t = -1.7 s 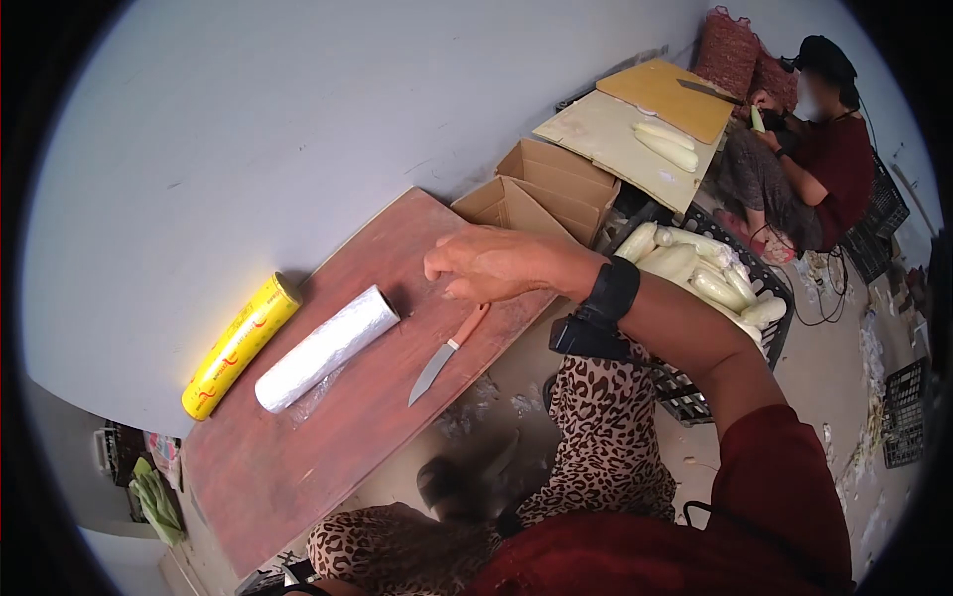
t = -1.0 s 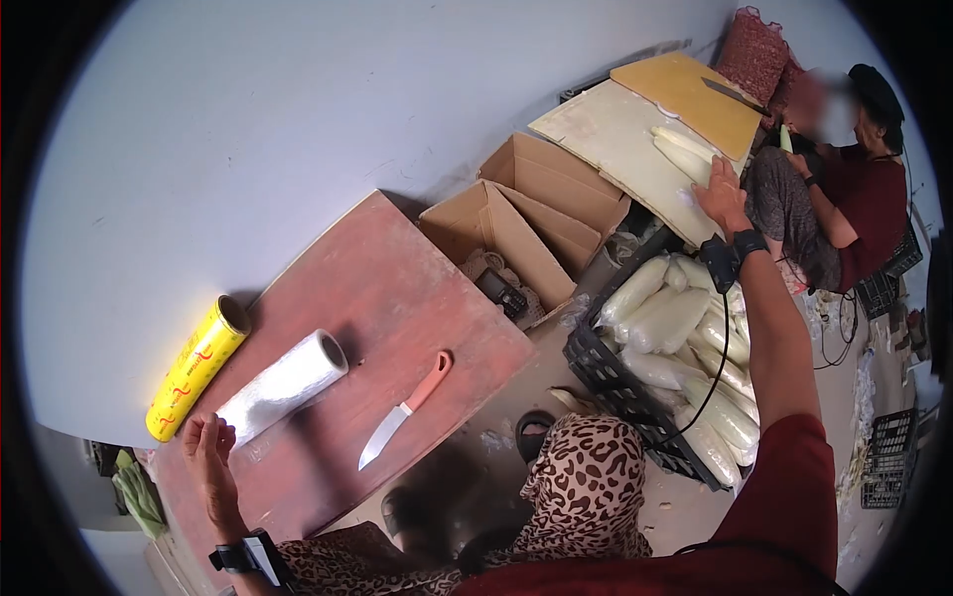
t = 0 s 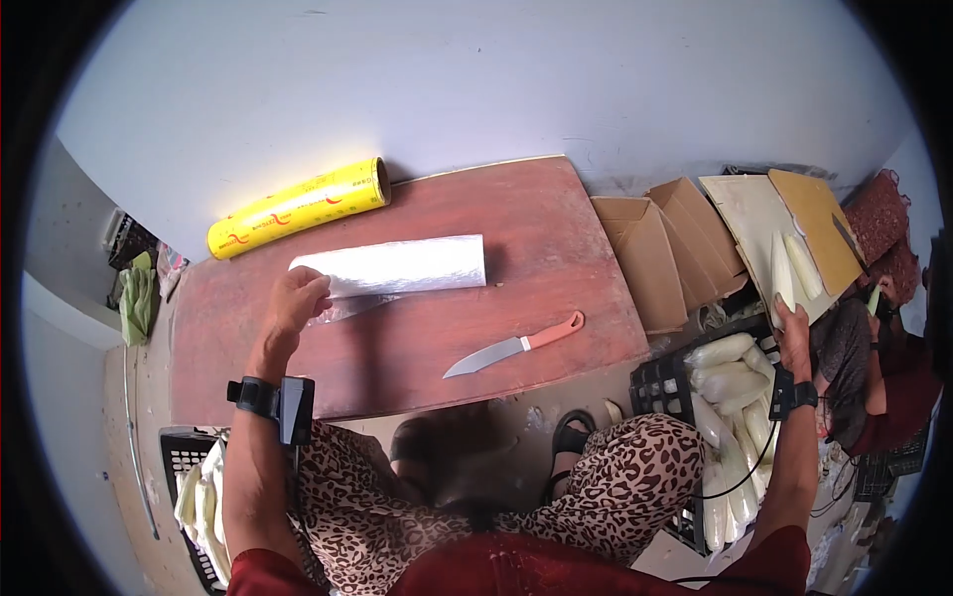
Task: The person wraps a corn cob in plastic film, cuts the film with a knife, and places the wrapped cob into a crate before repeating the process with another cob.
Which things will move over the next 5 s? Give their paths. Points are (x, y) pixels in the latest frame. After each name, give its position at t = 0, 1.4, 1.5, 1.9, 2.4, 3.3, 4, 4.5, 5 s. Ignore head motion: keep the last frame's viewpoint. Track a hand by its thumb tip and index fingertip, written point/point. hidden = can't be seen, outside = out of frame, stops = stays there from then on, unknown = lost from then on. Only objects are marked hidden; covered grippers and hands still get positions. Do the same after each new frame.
husked pale corn cob: (782, 274) (457, 228) (462, 227) (454, 230) (455, 218) (374, 306) (413, 324) (397, 342) (376, 348)
white roll of clear plastic film: (390, 265) (374, 273) (374, 273) (372, 272) (369, 270) (364, 277) stops
left hand: (326, 279)/(328, 284) (307, 315)/(313, 317) (305, 314)/(311, 317) (305, 319)/(310, 323) (307, 323)/(312, 320) (304, 327)/(310, 330) stops
right hand: (779, 298)/(777, 302) (447, 293)/(450, 247) (451, 290)/(453, 245) (444, 289)/(452, 252) (439, 276)/(448, 239) (406, 333)/(395, 292) (382, 337)/(382, 342) (370, 370)/(376, 369) (362, 405)/(375, 404)

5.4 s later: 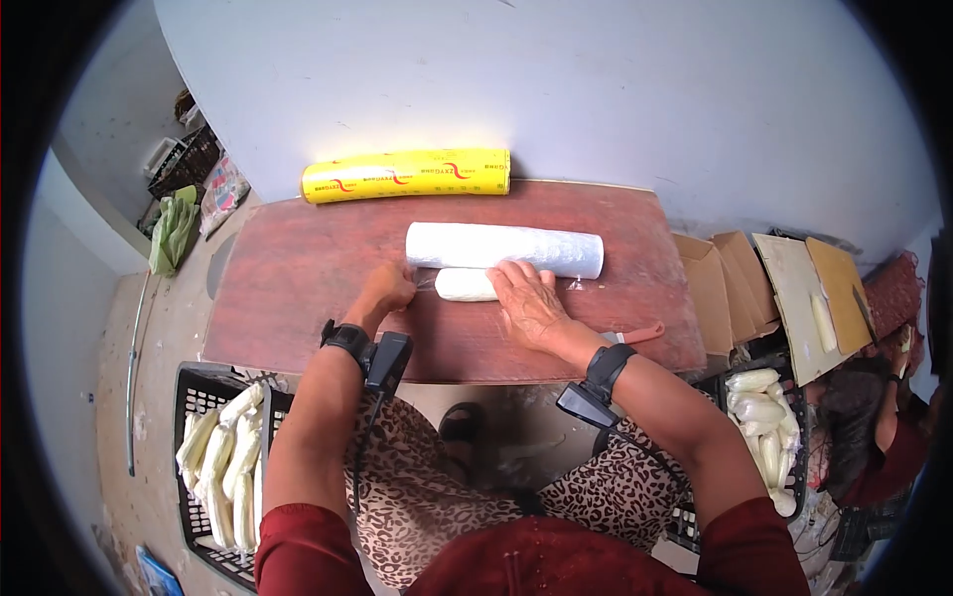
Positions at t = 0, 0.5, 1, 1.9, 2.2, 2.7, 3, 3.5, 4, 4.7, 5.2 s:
husked pale corn cob: (482, 285) (482, 280) (483, 280) (487, 276) (489, 278) (484, 275) (487, 276) (495, 277) (502, 270) stops
white roll of clear plastic film: (505, 249) (505, 249) (505, 249) (504, 242) (505, 242) (506, 241) (507, 240) (507, 239) (507, 225) stops
left hand: (404, 287)/(407, 292) (407, 288)/(407, 295) (414, 280)/(414, 291) (410, 291)/(409, 294) (408, 292)/(407, 297) (459, 276)/(454, 258) (468, 301)/(465, 263) (462, 295)/(466, 262) (467, 286)/(469, 253) (474, 282)/(474, 243) (470, 280)/(474, 246)
right hand: (507, 306)/(491, 275) (507, 291)/(497, 271) (510, 286)/(500, 275) (518, 276)/(503, 269) (514, 278)/(506, 271) (512, 283)/(504, 267) (511, 280)/(508, 272) (534, 259)/(542, 259) (536, 248)/(538, 231) (526, 266)/(525, 255) (526, 273)/(529, 258)

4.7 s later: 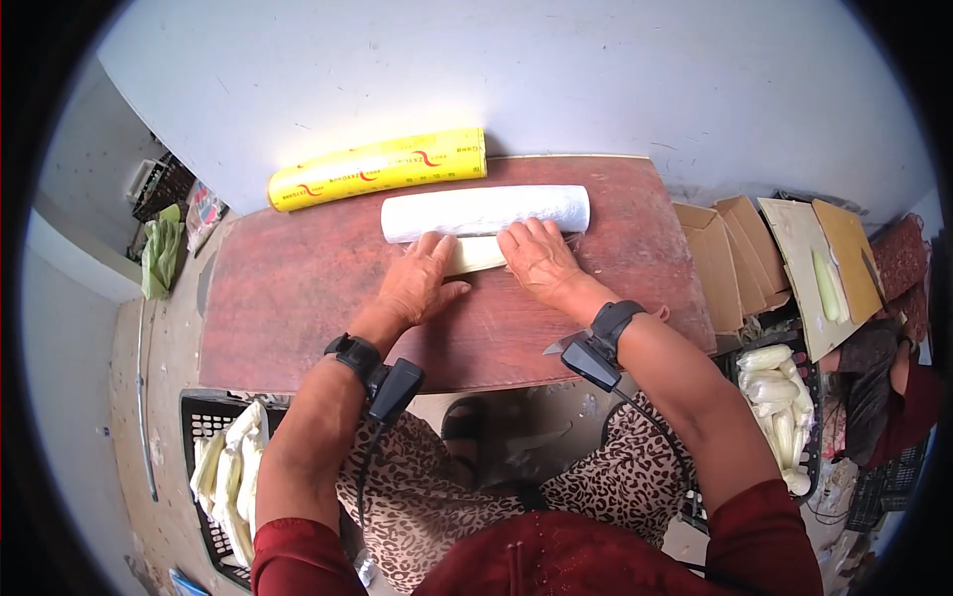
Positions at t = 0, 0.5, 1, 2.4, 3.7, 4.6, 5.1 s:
husked pale corn cob: (478, 255) (482, 257) (486, 290) (489, 297) stops
white roll of clear plastic film: (485, 210) (485, 210) (492, 241) (483, 246) stops
left hand: (455, 280)/(451, 238) (451, 277)/(452, 240) (450, 309)/(456, 270) (454, 310)/(455, 277) (485, 316)/(480, 281) (469, 312)/(470, 280) (467, 315)/(467, 285)
right hand: (511, 257)/(508, 245) (511, 263)/(513, 248) (520, 297)/(518, 278) (520, 291)/(521, 269) (510, 312)/(507, 290) (558, 309)/(566, 294) (575, 288)/(580, 289)

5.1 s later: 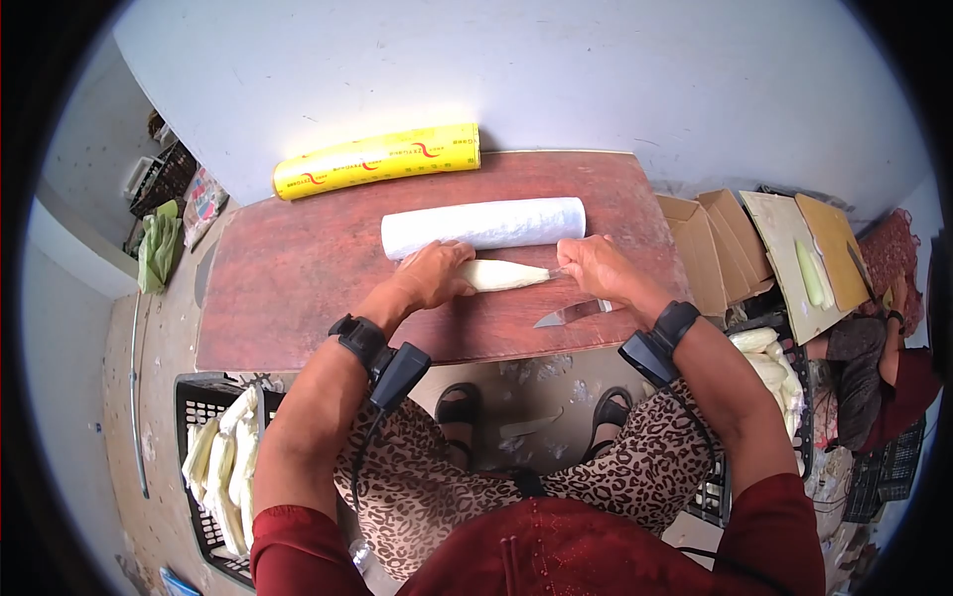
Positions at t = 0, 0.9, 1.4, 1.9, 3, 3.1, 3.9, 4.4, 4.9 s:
husked pale corn cob: (494, 274) (486, 278) (478, 281) (473, 278) (504, 281) (503, 282) (506, 290) (505, 295) (505, 300)
white roll of clear plastic film: (482, 225) (482, 225) (482, 225) (482, 225) (493, 227) (493, 228) (494, 218) (492, 208) (494, 202)
left hand: (467, 290)/(467, 263) (467, 284)/(468, 262) (431, 245)/(428, 240) (505, 312)/(502, 252) (506, 302)/(496, 266) (505, 305)/(495, 269) (513, 314)/(495, 278) (516, 323)/(490, 278) (516, 326)/(492, 289)
right hand: (569, 266)/(574, 266) (511, 298)/(509, 271) (507, 295)/(501, 268) (519, 276)/(502, 264) (516, 249)/(511, 208) (516, 250)/(510, 209) (512, 217)/(521, 194) (510, 234)/(508, 197) (518, 200)/(521, 181)

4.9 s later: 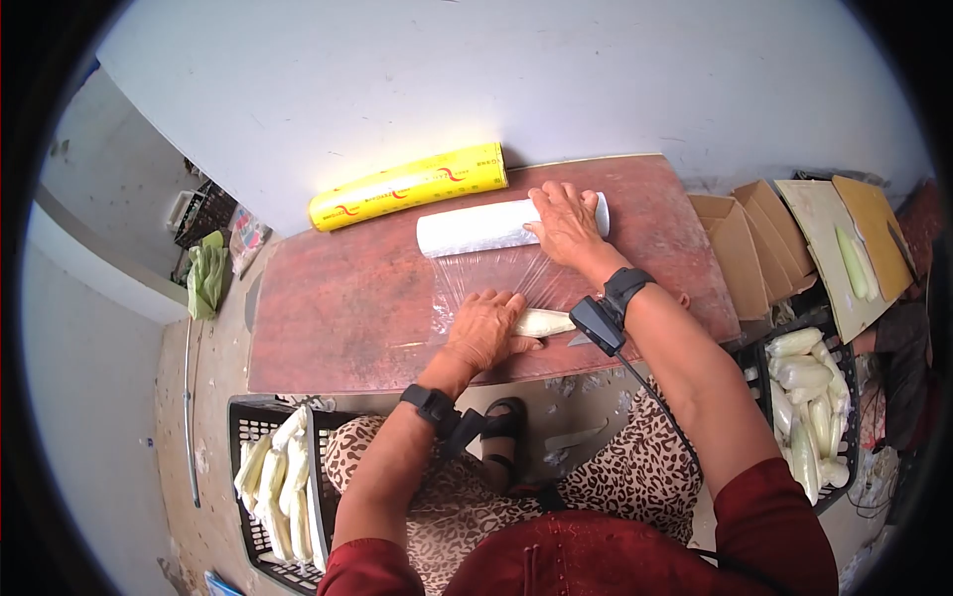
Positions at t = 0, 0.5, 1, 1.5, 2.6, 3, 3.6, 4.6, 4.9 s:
husked pale corn cob: (527, 322) (525, 318) (521, 318) (518, 317) (512, 320) (512, 320) (512, 319) (503, 323) (501, 323)
left hand: (538, 346)/(514, 311) (537, 341)/(516, 306) (535, 341)/(509, 305) (531, 339)/(503, 305) (516, 350)/(495, 308) (522, 346)/(494, 309) (524, 334)/(493, 310) (491, 346)/(469, 313) (437, 348)/(424, 333)
right hand: (534, 221)/(535, 201) (547, 224)/(537, 213) (578, 214)/(572, 196) (547, 301)/(546, 276) (554, 311)/(563, 310) (561, 305)/(565, 304) (581, 288)/(576, 278) (531, 336)/(525, 316) (533, 341)/(524, 313)

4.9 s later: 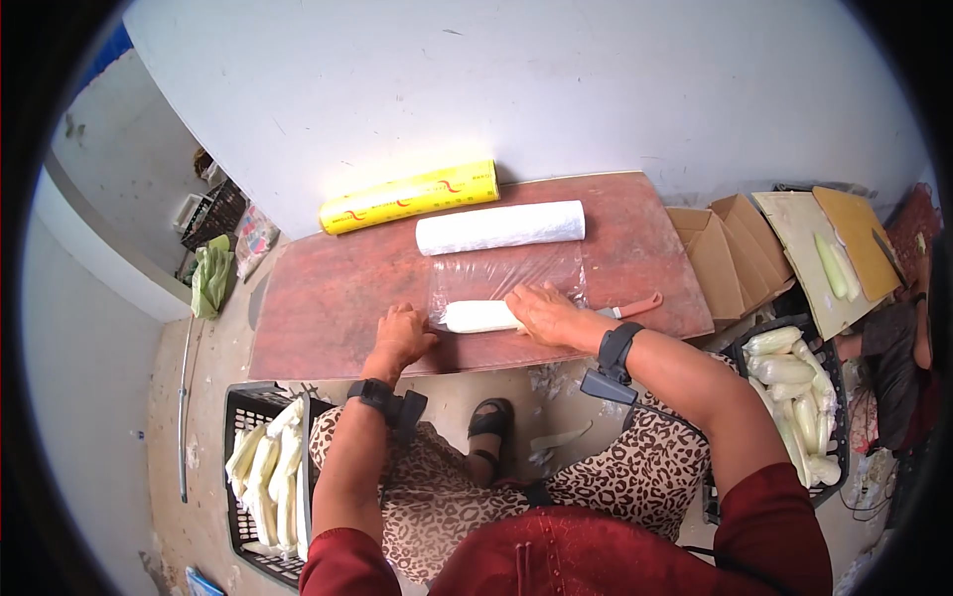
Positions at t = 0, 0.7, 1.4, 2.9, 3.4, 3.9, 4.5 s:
knife with orange handle: (614, 313) (614, 313) (614, 313) (614, 313) (596, 314) (606, 316) (519, 266)
left hand: (433, 338)/(422, 325) (424, 324)/(424, 322) (402, 319)/(399, 316) (513, 331)/(496, 297) (510, 329)/(491, 295) (509, 329)/(488, 296) (498, 332)/(491, 295)
right hand: (522, 332)/(515, 306) (522, 331)/(515, 306) (522, 330)/(503, 297) (537, 320)/(542, 304) (621, 328)/(626, 309) (639, 315)/(640, 309) (566, 264)/(567, 262)

